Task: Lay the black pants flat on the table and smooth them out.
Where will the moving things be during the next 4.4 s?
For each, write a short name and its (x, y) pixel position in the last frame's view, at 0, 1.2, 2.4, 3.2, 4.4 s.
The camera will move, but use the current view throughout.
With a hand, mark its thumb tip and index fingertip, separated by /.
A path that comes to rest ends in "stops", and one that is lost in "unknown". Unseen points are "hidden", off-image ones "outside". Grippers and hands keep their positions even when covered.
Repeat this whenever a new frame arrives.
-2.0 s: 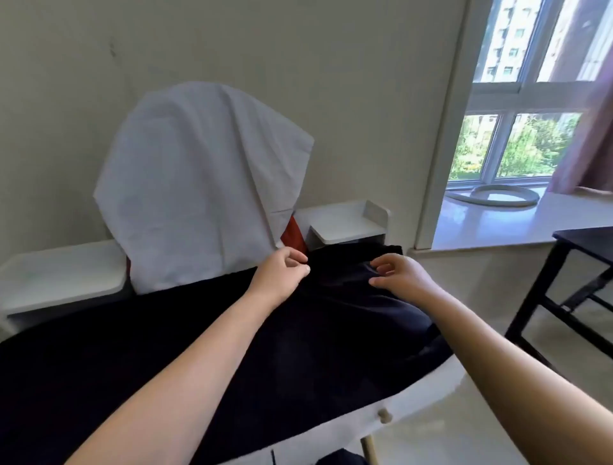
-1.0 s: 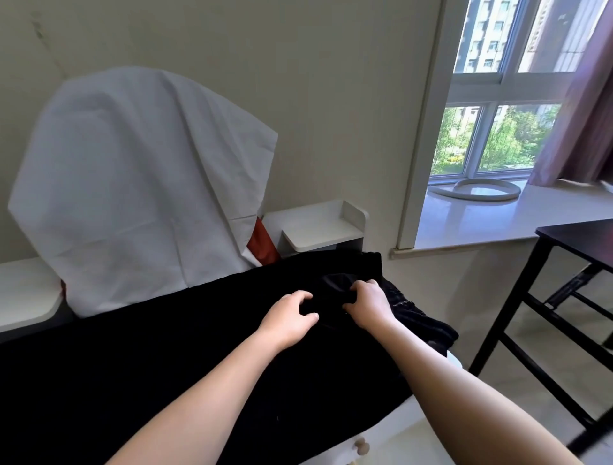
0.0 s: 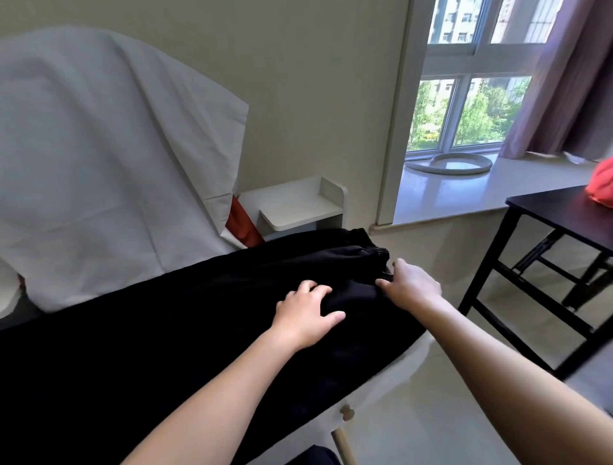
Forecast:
black pants: (182, 353) (187, 384) (181, 357) (176, 359) (183, 381)
left hand: (343, 312)/(329, 287) (337, 267)/(331, 260) (319, 240)/(313, 237) (319, 217)/(319, 212) (334, 247)/(334, 246)
right hand: (379, 277)/(397, 274) (332, 318)/(349, 282) (329, 340)/(340, 297) (312, 313)/(322, 282) (403, 281)/(405, 287)

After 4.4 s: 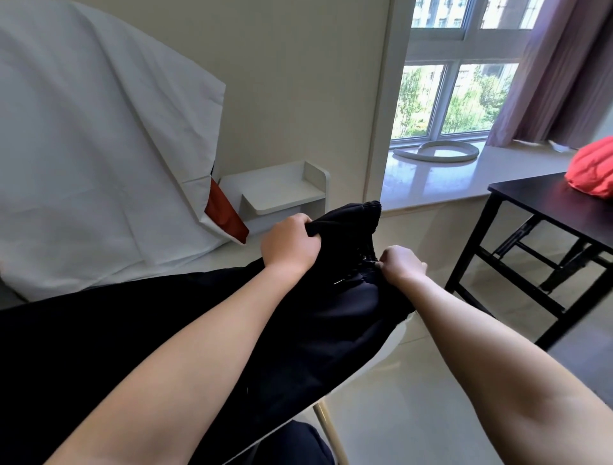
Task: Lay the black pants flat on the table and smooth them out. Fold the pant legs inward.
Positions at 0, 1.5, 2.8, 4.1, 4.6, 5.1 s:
black pants: (163, 360) (165, 382) (165, 372) (164, 380) (160, 377) (161, 373)
left hand: (314, 229)/(314, 228) (350, 314)/(359, 297) (305, 309)/(311, 293) (209, 313)/(214, 296) (131, 340)/(137, 339) (150, 307)/(137, 301)
right hand: (384, 264)/(386, 269) (401, 293)/(397, 290) (384, 250)/(396, 243) (225, 284)/(218, 277) (153, 320)/(173, 335) (179, 385)/(194, 371)

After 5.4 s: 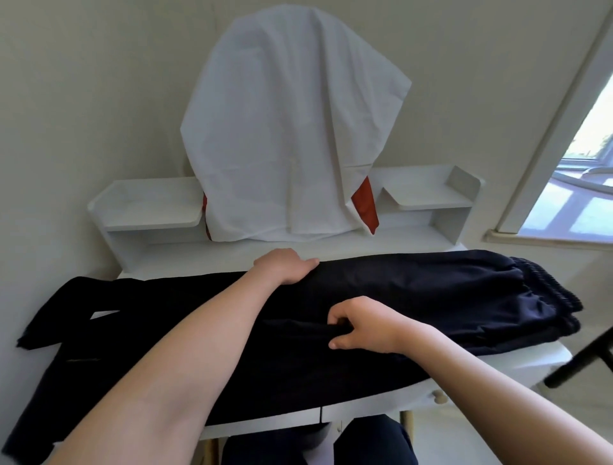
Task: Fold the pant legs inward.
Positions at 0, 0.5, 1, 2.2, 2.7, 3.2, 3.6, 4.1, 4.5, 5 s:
left hand: (316, 258)/(291, 269) (314, 247)/(289, 252) (352, 254)/(354, 280) (339, 233)/(344, 224) (339, 252)/(348, 242) (336, 250)/(346, 244) (335, 242)/(344, 237) (325, 251)/(337, 241) (330, 250)/(334, 242) (324, 240)/(331, 229)
right hand: (330, 345)/(334, 336) (335, 346)/(333, 335) (331, 347)/(326, 330) (359, 340)/(356, 329) (430, 272)/(436, 262) (493, 261)/(515, 264) (517, 276)/(536, 269) (518, 281)/(519, 252) (355, 275)/(363, 240) (341, 330)/(346, 278)

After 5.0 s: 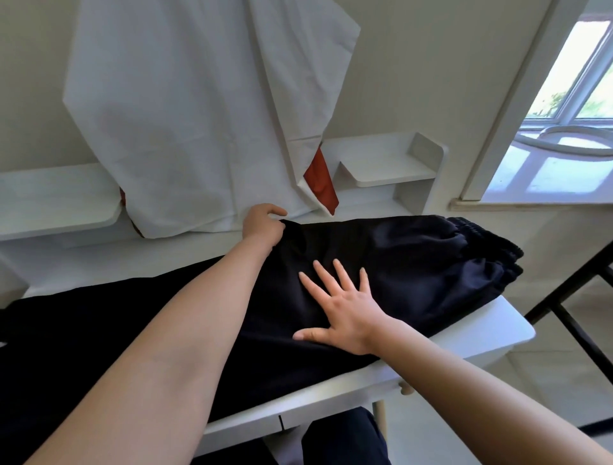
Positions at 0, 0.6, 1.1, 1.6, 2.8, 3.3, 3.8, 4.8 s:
black pants: (259, 321) (257, 322) (252, 323) (250, 325) (261, 320) (246, 322) (262, 321) (259, 320)
left hand: (278, 226)/(285, 213) (258, 231)/(263, 218) (229, 258)/(212, 265) (207, 261)/(197, 251) outside outside outside outside
right hand: (296, 334)/(302, 270) (294, 333)/(300, 274) (227, 351)/(235, 316) (225, 368)/(199, 361) (51, 341)/(56, 334) (16, 399)/(3, 397) outside/(54, 321) (5, 295)/(30, 278)

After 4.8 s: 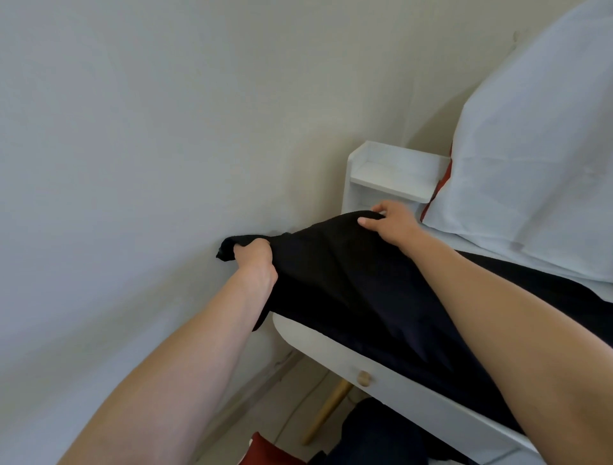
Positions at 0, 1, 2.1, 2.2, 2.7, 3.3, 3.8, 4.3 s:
black pants: (536, 355) (513, 349) (536, 348) (539, 348) (597, 368) (600, 367) (579, 362) (565, 355)
left hand: (266, 247)/(243, 243) (270, 299)/(266, 311) (291, 268)/(276, 252) (297, 269)/(284, 253) (340, 274)/(328, 257) (345, 256)/(325, 250) (296, 255)/(304, 249) (318, 267)/(308, 256)
right hand: (360, 218)/(368, 215) (301, 324)/(299, 283) (367, 308)/(369, 302) (372, 312)/(376, 305) (422, 325)/(431, 320) (401, 300)/(414, 290) (346, 280)/(343, 257) (352, 260)/(342, 253)

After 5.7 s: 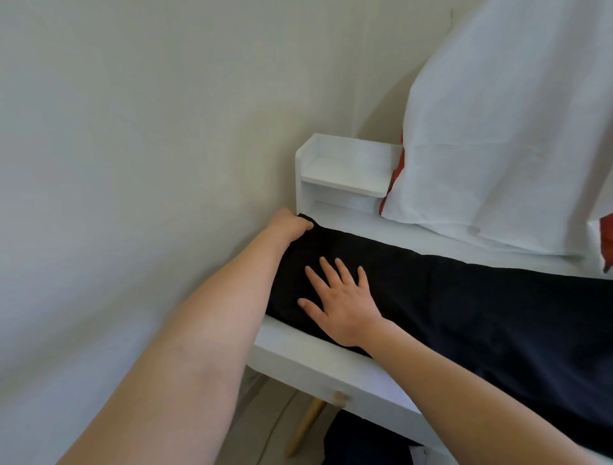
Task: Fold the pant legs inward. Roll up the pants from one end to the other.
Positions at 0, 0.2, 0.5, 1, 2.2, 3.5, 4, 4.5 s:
black pants: (517, 336) (517, 338) (526, 339) (524, 336) (532, 352) (583, 374) (608, 381) (598, 368)
left hand: (311, 225)/(300, 223) (304, 219)/(300, 212) (301, 224)/(284, 228) (294, 237)/(280, 241) (286, 252)/(271, 249) (402, 224)/(380, 180) (494, 272)/(462, 213) (451, 299)/(469, 266)
right hand: (301, 296)/(308, 264) (302, 297)/(308, 263) (301, 298)/(308, 264) (333, 268)/(351, 242) (374, 298)/(403, 269) (444, 257)/(428, 256) unknown

